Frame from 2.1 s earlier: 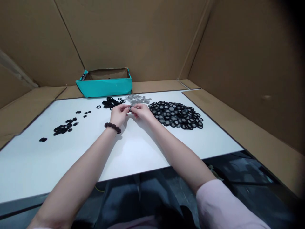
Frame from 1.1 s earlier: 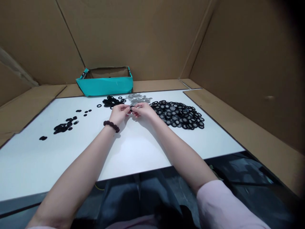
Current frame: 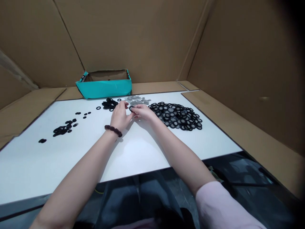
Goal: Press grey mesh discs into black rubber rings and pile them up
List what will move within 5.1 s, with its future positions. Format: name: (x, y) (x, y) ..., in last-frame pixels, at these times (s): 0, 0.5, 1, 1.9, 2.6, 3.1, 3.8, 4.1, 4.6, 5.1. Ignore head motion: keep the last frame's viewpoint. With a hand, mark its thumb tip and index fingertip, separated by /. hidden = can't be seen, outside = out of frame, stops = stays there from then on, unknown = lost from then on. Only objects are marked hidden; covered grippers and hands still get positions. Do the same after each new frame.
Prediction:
left hand: (132, 113)/(130, 105) (132, 113)/(134, 109) (132, 111)/(133, 107) (129, 109)/(129, 112) (127, 106)/(128, 108) (127, 110)/(127, 113) (127, 107)/(126, 109) (128, 110)/(127, 110) (129, 111)/(129, 113) (131, 115)/(130, 116)
right hand: (130, 109)/(133, 111) (129, 111)/(133, 112) (131, 109)/(132, 111) (130, 108)/(130, 109) (128, 107)/(128, 105) (129, 111)/(128, 108) (128, 107)/(129, 106) (129, 107)/(126, 107) (131, 111)/(125, 109) (130, 112)/(126, 111)

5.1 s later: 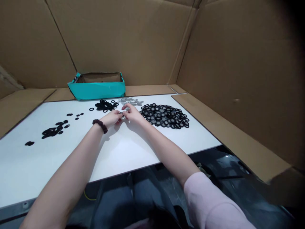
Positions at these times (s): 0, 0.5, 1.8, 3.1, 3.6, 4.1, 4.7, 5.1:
black rubber ring with grey mesh: (122, 114) (125, 117) (164, 116) hidden hidden hidden hidden hidden
black rubber ring: hidden hidden hidden hidden (93, 108) (100, 103) (123, 109) (125, 110)
grey mesh disc: hidden hidden hidden hidden hidden (135, 102) (127, 108) (126, 111)
left hand: (125, 116)/(123, 117) (128, 120)/(125, 121) (101, 112)/(104, 108) unknown
right hand: (123, 113)/(119, 112) (126, 115)/(124, 116) (164, 116)/(163, 117) (132, 105)/(128, 102) (131, 101)/(129, 103) (134, 101)/(133, 101) (127, 110)/(126, 109) (125, 113)/(126, 113)

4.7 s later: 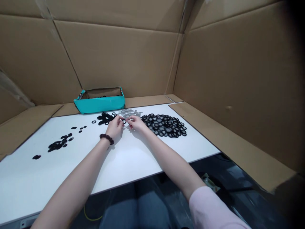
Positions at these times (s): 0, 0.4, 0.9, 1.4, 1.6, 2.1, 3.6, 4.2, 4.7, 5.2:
left hand: (122, 122)/(125, 120) (124, 122)/(126, 122) (126, 125)/(127, 124) (126, 125)/(124, 127) (128, 125)/(126, 127) (127, 123)/(126, 122) stops
right hand: (127, 121)/(126, 121) (125, 124)/(126, 125) (125, 126)/(126, 127) (125, 127)/(127, 127) (126, 125)/(128, 125) (126, 123)/(126, 125) (125, 126)/(126, 128) (126, 127)/(128, 129) (126, 124)/(126, 126) (125, 125)/(127, 126)

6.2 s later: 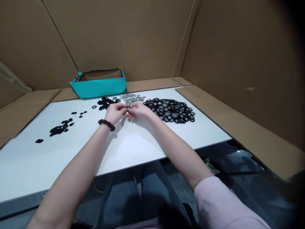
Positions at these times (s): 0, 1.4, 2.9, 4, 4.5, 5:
right hand: (127, 110)/(129, 110) (127, 108)/(129, 109) (126, 107)/(128, 107) (127, 105)/(128, 106) (127, 106)/(125, 106) (129, 106)/(126, 104)

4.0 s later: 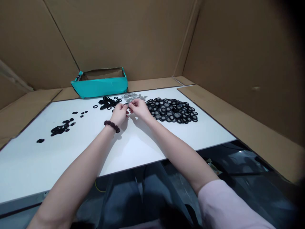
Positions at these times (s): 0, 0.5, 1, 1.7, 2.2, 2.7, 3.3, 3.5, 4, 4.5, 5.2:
black rubber ring: (128, 105) (127, 105) (128, 105) (129, 103) (129, 107) (130, 108) (130, 109) (129, 109) (130, 109) (130, 110) (136, 105)
grey mesh disc: (128, 105) (128, 105) (128, 105) (129, 103) (129, 107) (130, 108) (130, 109) (129, 109) (130, 109) (130, 110) (136, 105)
left hand: (127, 105)/(128, 108) (128, 107)/(128, 108) (130, 107)/(129, 109) (128, 105)/(128, 102) (129, 110)/(129, 105) (132, 112)/(132, 104) (132, 113)/(133, 106) (131, 112)/(131, 107) (132, 113)/(132, 106) (132, 114)/(134, 109) (111, 105)/(114, 101)
right hand: (129, 104)/(130, 106) (129, 105)/(127, 105) (131, 105)/(128, 103) (128, 105)/(129, 105) (127, 107)/(131, 109) (129, 110)/(132, 109) (129, 111)/(133, 110) (130, 111)/(133, 112) (130, 111)/(133, 112) (130, 112)/(132, 112) (136, 106)/(136, 107)

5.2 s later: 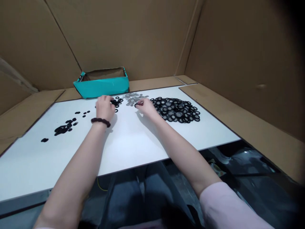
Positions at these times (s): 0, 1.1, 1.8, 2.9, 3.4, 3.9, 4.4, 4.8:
black rubber ring: hidden (118, 101) (119, 100) (124, 102) (127, 104) (128, 106) (128, 109) (129, 109)
left hand: (112, 105)/(115, 101) (117, 103)/(119, 102) (119, 102)/(120, 103) (123, 105)/(128, 101) (126, 106)/(130, 104) (126, 106)/(129, 105) (128, 108)/(127, 111) (127, 108)/(128, 110)
right hand: (136, 106)/(137, 107) (143, 95)/(144, 97) (133, 98)/(132, 101) (128, 106)/(128, 105) (128, 108)/(130, 107) (128, 109)/(130, 109) (128, 113)/(130, 113) (129, 109)/(130, 111)

